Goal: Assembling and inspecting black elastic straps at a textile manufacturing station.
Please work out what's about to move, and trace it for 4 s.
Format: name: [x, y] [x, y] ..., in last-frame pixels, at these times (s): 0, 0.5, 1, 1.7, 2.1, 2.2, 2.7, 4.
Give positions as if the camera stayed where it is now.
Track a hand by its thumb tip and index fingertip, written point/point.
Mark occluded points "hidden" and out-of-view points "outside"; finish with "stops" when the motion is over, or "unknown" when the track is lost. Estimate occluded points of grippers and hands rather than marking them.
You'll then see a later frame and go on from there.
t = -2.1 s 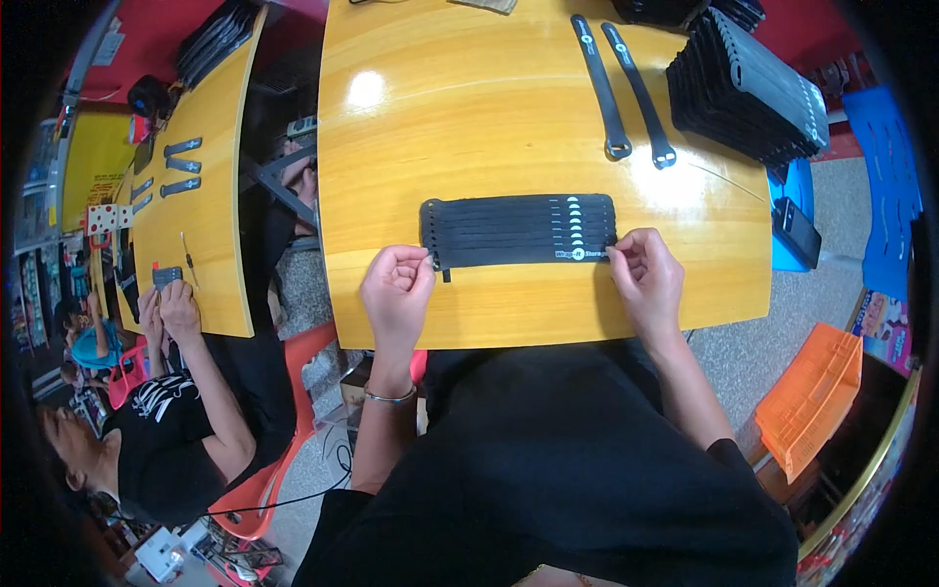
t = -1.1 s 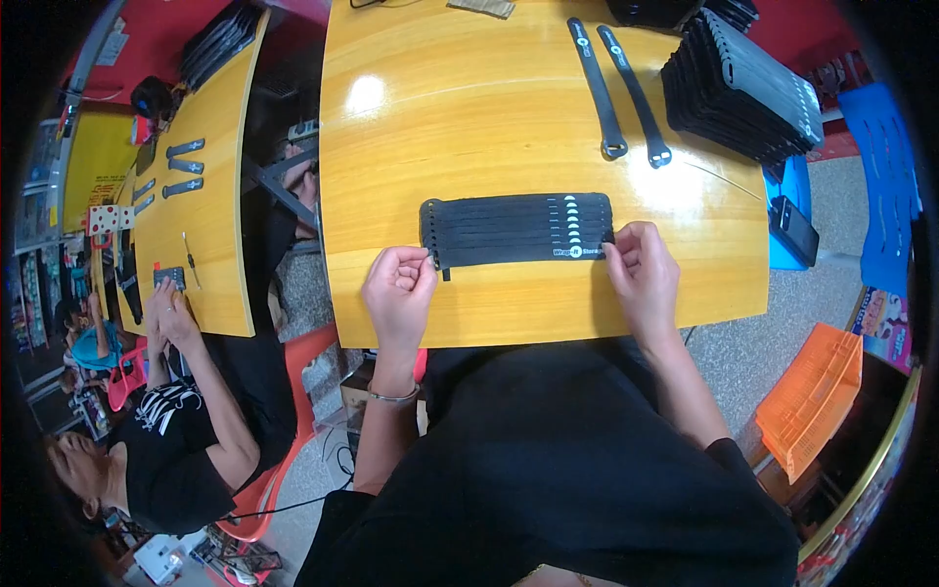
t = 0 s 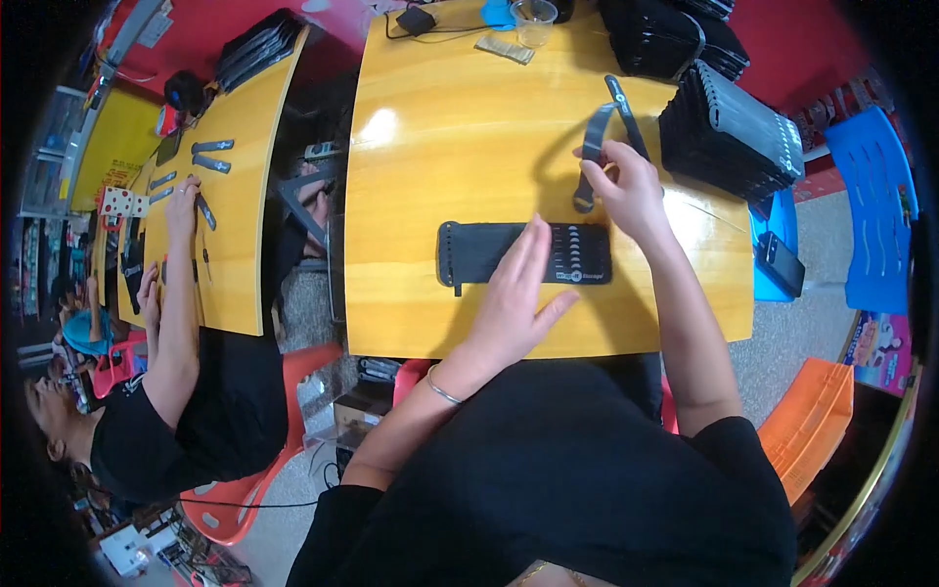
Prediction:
black strap with white logo and buckle: [591, 151] [561, 293] [527, 289] stops
left hand: [575, 294]/[548, 224] [498, 304]/[508, 289] [445, 290]/[446, 280] [447, 280]/[444, 274] stops
right hand: [589, 170]/[592, 153] [614, 285]/[612, 277] [615, 289]/[618, 276] [614, 284]/[620, 278] [613, 284]/[619, 278] [613, 284]/[619, 278] [611, 281]/[620, 278] [607, 277]/[623, 271]

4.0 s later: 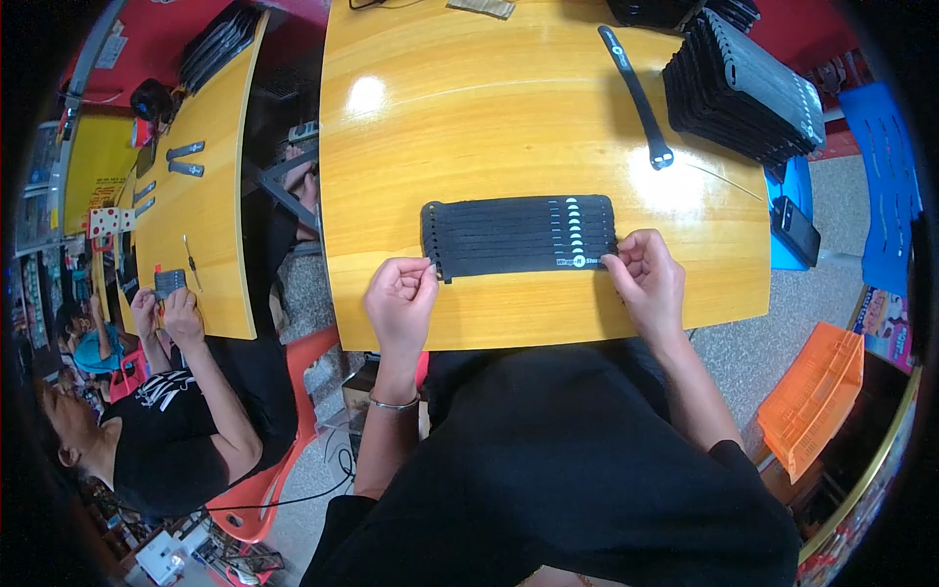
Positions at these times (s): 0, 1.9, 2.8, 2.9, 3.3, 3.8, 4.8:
black strap with white logo and buckle: [640, 95] [620, 265] [530, 286] [530, 284] [523, 275] stops
left hand: [435, 266]/[430, 262] [516, 292]/[508, 267] [446, 290]/[443, 275] [445, 288]/[442, 274] [437, 275]/[433, 266] stops
right hand: [610, 253]/[628, 245] [566, 269]/[573, 254] [613, 277]/[612, 265] [613, 277]/[613, 264] [617, 268]/[621, 261] [613, 263]/[620, 255] [613, 261]/[625, 254]

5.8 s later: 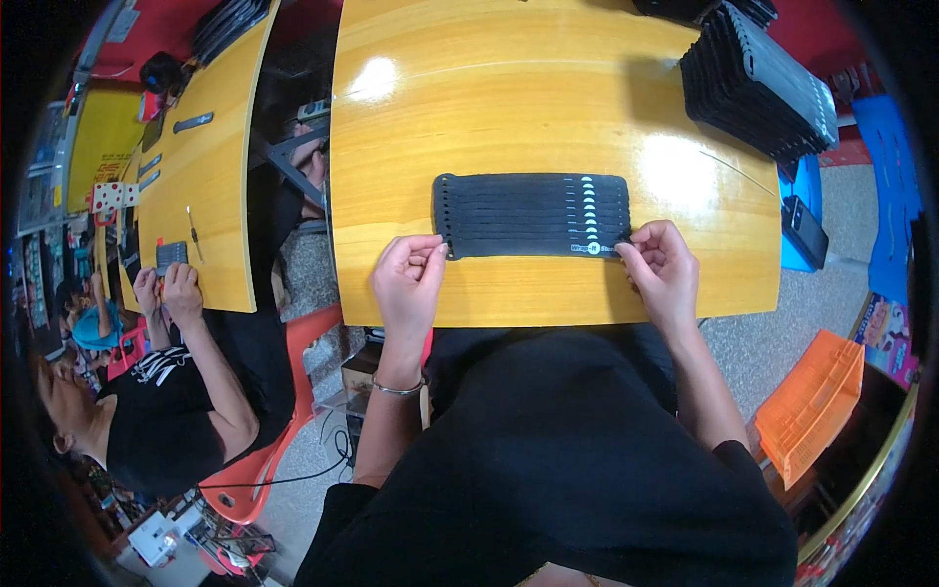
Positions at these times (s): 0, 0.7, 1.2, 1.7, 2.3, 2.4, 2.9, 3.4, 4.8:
right hand: [624, 243]/[638, 239] [622, 243]/[637, 245] [622, 243]/[636, 244] [622, 243]/[636, 242] [620, 241]/[636, 240] [622, 241]/[637, 241] [622, 239]/[637, 239] [620, 239]/[639, 236] [565, 303]/[557, 256]

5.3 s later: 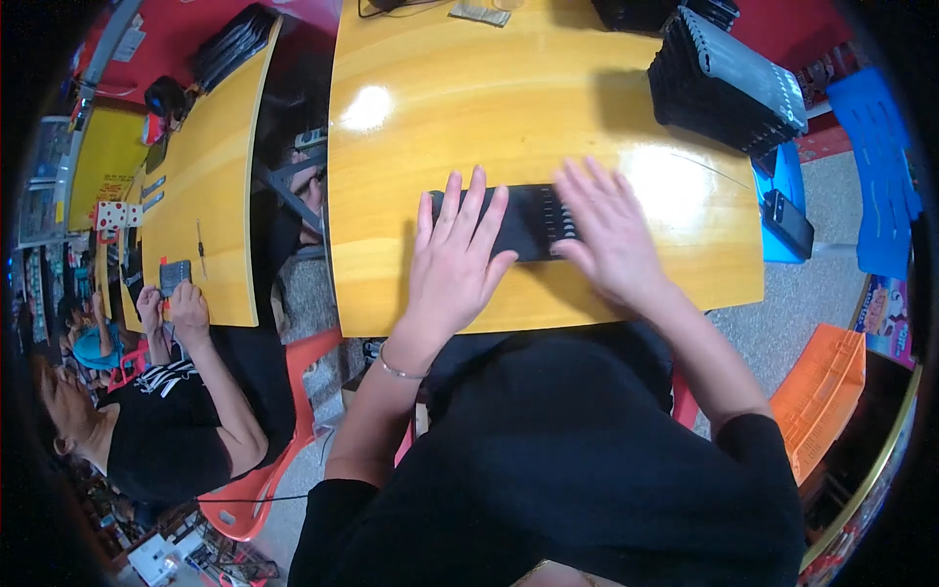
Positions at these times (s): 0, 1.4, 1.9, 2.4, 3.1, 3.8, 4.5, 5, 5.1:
row of overlapping black straps: [522, 222] [521, 225] [512, 223] [469, 281] [779, 53] [779, 53] [747, 63] stops
left hand: [519, 250]/[505, 184] [511, 254]/[484, 193] [510, 249]/[471, 185] [450, 260]/[385, 199] outside [725, 22]/outside [703, 56]/[698, 9] stops
right hand: [561, 240]/[560, 177] [591, 194]/[609, 178] [566, 181]/[589, 184] [522, 321]/[562, 314] [849, 78]/[843, 84] [841, 109]/[837, 90] [804, 111]/[802, 85] stops

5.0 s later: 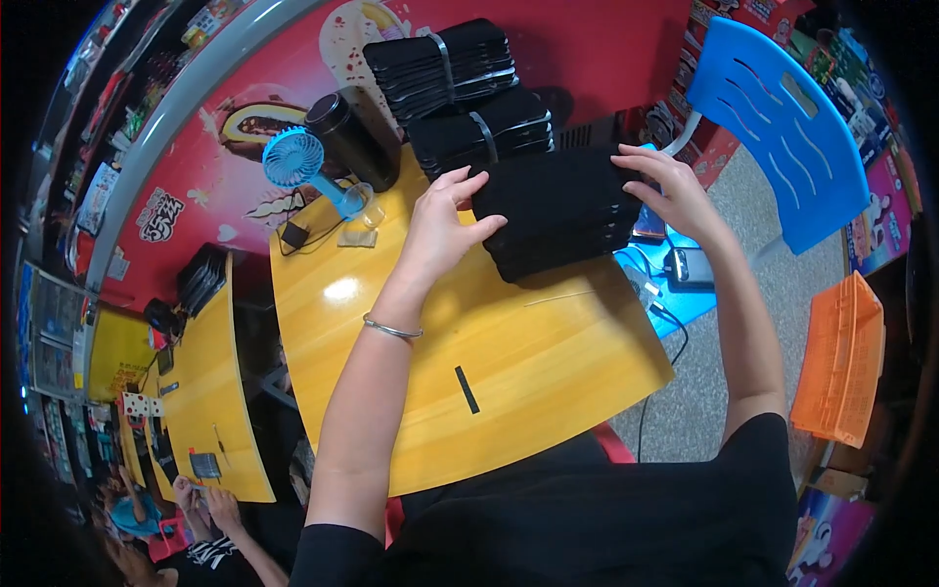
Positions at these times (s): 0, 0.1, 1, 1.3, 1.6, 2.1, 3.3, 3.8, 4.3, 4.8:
long thin black fabric strip: hidden hidden hidden hidden hidden hidden hidden [376, 426] [403, 434] [401, 427]
left hand: [504, 219]/[489, 170] [503, 219]/[490, 172] [415, 271]/[397, 239] [276, 438]/[283, 427] [314, 465]/[321, 462] [449, 428]/[447, 424] [293, 442]/[292, 440] [377, 446]/[368, 431] [398, 436]/[397, 435] [385, 426]/[390, 424]
right hand: [636, 181]/[621, 155] [637, 183]/[621, 157] [648, 177]/[634, 164] [568, 319]/[572, 328] [457, 448]/[450, 449] [464, 446]/[460, 445] [444, 449]/[445, 446] [378, 416]/[367, 403] [393, 403]/[387, 414] [397, 383]/[388, 395]

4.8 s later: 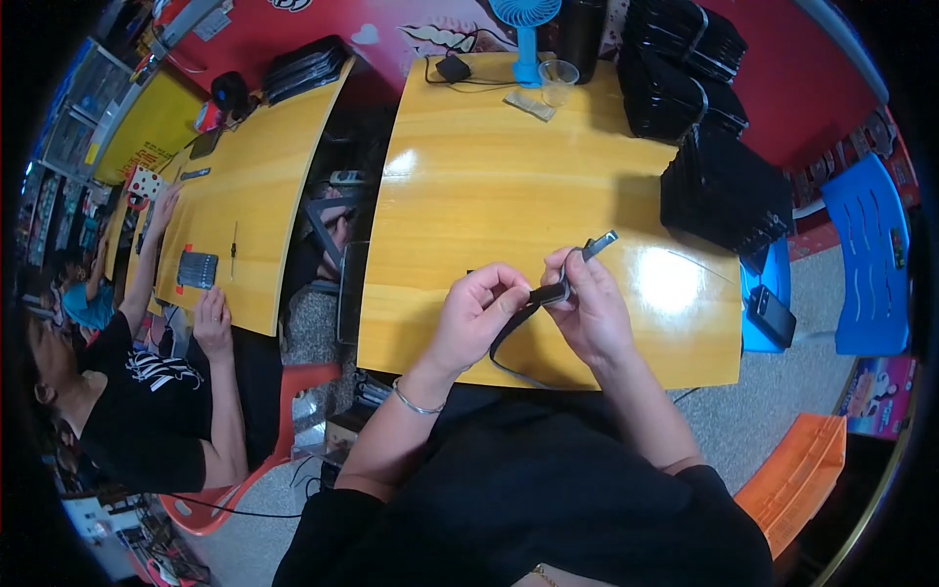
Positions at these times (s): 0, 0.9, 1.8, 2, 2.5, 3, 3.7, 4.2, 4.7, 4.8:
long thin black fabric strip: [549, 293] [526, 275] [528, 270] [538, 280] [550, 256] [550, 251] [539, 272] [552, 268] [561, 242] [557, 265]
left hand: [530, 285]/[531, 286] [517, 263]/[517, 263] [521, 272]/[514, 264] [531, 285]/[528, 278] [556, 300]/[559, 278] [552, 310]/[555, 304] [434, 262]/[437, 263] [511, 250]/[531, 251] [497, 241]/[507, 250] [485, 247]/[495, 256]
right hand: [580, 243]/[554, 253] [541, 265]/[536, 260] [552, 272]/[543, 265] [557, 262]/[537, 260] [545, 262]/[542, 275] [555, 248]/[544, 260] [586, 223]/[576, 236] [584, 226]/[570, 249] [581, 235]/[572, 264] [576, 256]/[576, 288]

